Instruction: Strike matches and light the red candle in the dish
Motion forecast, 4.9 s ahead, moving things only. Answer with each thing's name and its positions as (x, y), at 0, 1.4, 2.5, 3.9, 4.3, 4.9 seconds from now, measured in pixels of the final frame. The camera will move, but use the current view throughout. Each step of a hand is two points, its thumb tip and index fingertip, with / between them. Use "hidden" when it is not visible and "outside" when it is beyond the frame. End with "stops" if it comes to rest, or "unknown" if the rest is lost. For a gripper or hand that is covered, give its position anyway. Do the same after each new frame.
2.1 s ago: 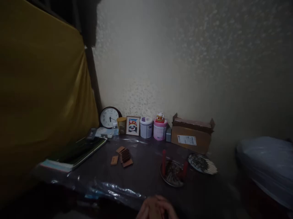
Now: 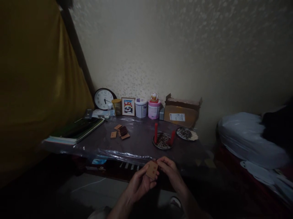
small brown matchbox: (152, 170) (152, 173) (152, 175) (152, 177) (152, 177) (151, 170)
left hand: (149, 165)/(155, 161) (149, 167)/(156, 167) (150, 169)/(156, 169) (150, 170)/(157, 169) (150, 170)/(156, 167) (148, 167)/(153, 159)
right hand: (158, 161)/(157, 165) (159, 165)/(155, 166) (158, 168)/(156, 171) (158, 170)/(157, 172) (159, 168)/(158, 172) (163, 161)/(160, 162)

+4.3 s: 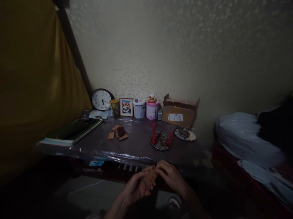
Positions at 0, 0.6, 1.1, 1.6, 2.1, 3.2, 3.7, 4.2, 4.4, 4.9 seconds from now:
small brown matchbox: (150, 178) (149, 171) (147, 166) (146, 164) (147, 164) (148, 164) (150, 165) stops
wooden matchstick: hidden (157, 161) (156, 164) (153, 166) (152, 165) (155, 164) (164, 155) stops
left hand: (148, 171)/(154, 168) (146, 168)/(151, 160) (144, 165)/(146, 156) (143, 162)/(143, 156) (143, 162)/(144, 159) (148, 166)/(147, 159) (147, 165)/(148, 163) stops
right hand: (157, 169)/(156, 173) (161, 162)/(158, 163) (156, 164)/(159, 166) (154, 167)/(155, 169) (152, 168)/(154, 170) (155, 165)/(158, 168) (162, 158)/(165, 151) (161, 158)/(164, 153) stops

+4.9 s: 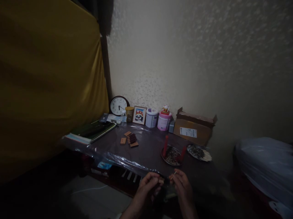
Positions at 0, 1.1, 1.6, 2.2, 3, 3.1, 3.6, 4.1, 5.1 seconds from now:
small brown matchbox: (161, 181) (160, 178) (160, 178) (161, 177) (160, 177) (161, 177) (161, 178) (161, 177) (156, 176)
wooden matchstick: (174, 174) (171, 176) (166, 178) (166, 177) (166, 177) (167, 177) (166, 177) (166, 177) (166, 173)
right hand: (173, 174)/(175, 171) (174, 174)/(174, 173) (170, 179)/(169, 178) (170, 179)/(168, 179) (169, 179)/(168, 179) (169, 179)/(168, 178) (171, 179)/(169, 179) (170, 179)/(168, 179) (172, 181)/(169, 179)

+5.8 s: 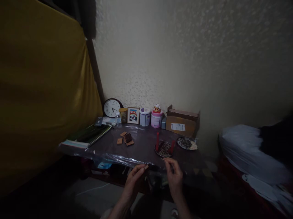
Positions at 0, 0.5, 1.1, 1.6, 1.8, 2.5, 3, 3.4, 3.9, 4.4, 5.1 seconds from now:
small brown matchbox: (146, 168) (148, 167) (142, 171) (134, 175) (133, 177) stops
wooden matchstick: (163, 159) (156, 164) (165, 157) (169, 156) (168, 156) (167, 153) (165, 152) (164, 151) (164, 147) (165, 143) (163, 135)
left hand: (144, 169)/(144, 166) (147, 169)/(148, 166) (138, 171)/(140, 170) (130, 175)/(132, 173) stops
right hand: (166, 162)/(165, 162) (161, 170)/(159, 169) (170, 159)/(169, 159) (172, 158)/(172, 158) (173, 157)/(172, 158) (172, 155)/(171, 156) (170, 153)/(170, 153) (169, 153)/(169, 153) (168, 150)/(169, 150) (169, 145)/(169, 145) (167, 137)/(167, 138)

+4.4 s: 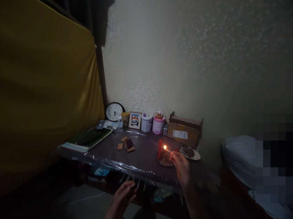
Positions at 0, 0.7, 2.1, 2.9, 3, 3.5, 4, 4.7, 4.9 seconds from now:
wooden matchstick: (168, 151) (167, 143) (164, 140) (164, 140) (164, 140) (165, 138) (179, 147) (188, 158) (188, 163)
right hand: (172, 154)/(173, 154) (171, 145)/(171, 147) (167, 141)/(167, 142) (167, 141)/(167, 142) (167, 141)/(167, 142) (169, 138)/(169, 141) (181, 145)/(179, 151) (191, 156)/(189, 159) (191, 163)/(192, 165)

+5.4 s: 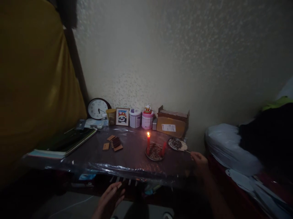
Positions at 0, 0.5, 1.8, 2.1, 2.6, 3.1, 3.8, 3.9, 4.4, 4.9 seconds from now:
small brown matchbox: (119, 187) (121, 185) (144, 174) (145, 176) (143, 176) (143, 176) stops
left hand: (117, 187)/(121, 184) (118, 186)/(121, 182) (142, 178)/(142, 173) (145, 180)/(144, 175) (143, 180)/(142, 175) (142, 178)/(142, 173) stops
right hand: (191, 152)/(191, 154) (188, 148)/(187, 149) (147, 175)/(146, 173) (147, 177)/(147, 174) (145, 177)/(144, 175) (145, 178)/(145, 174) (144, 178)/(143, 175) stops

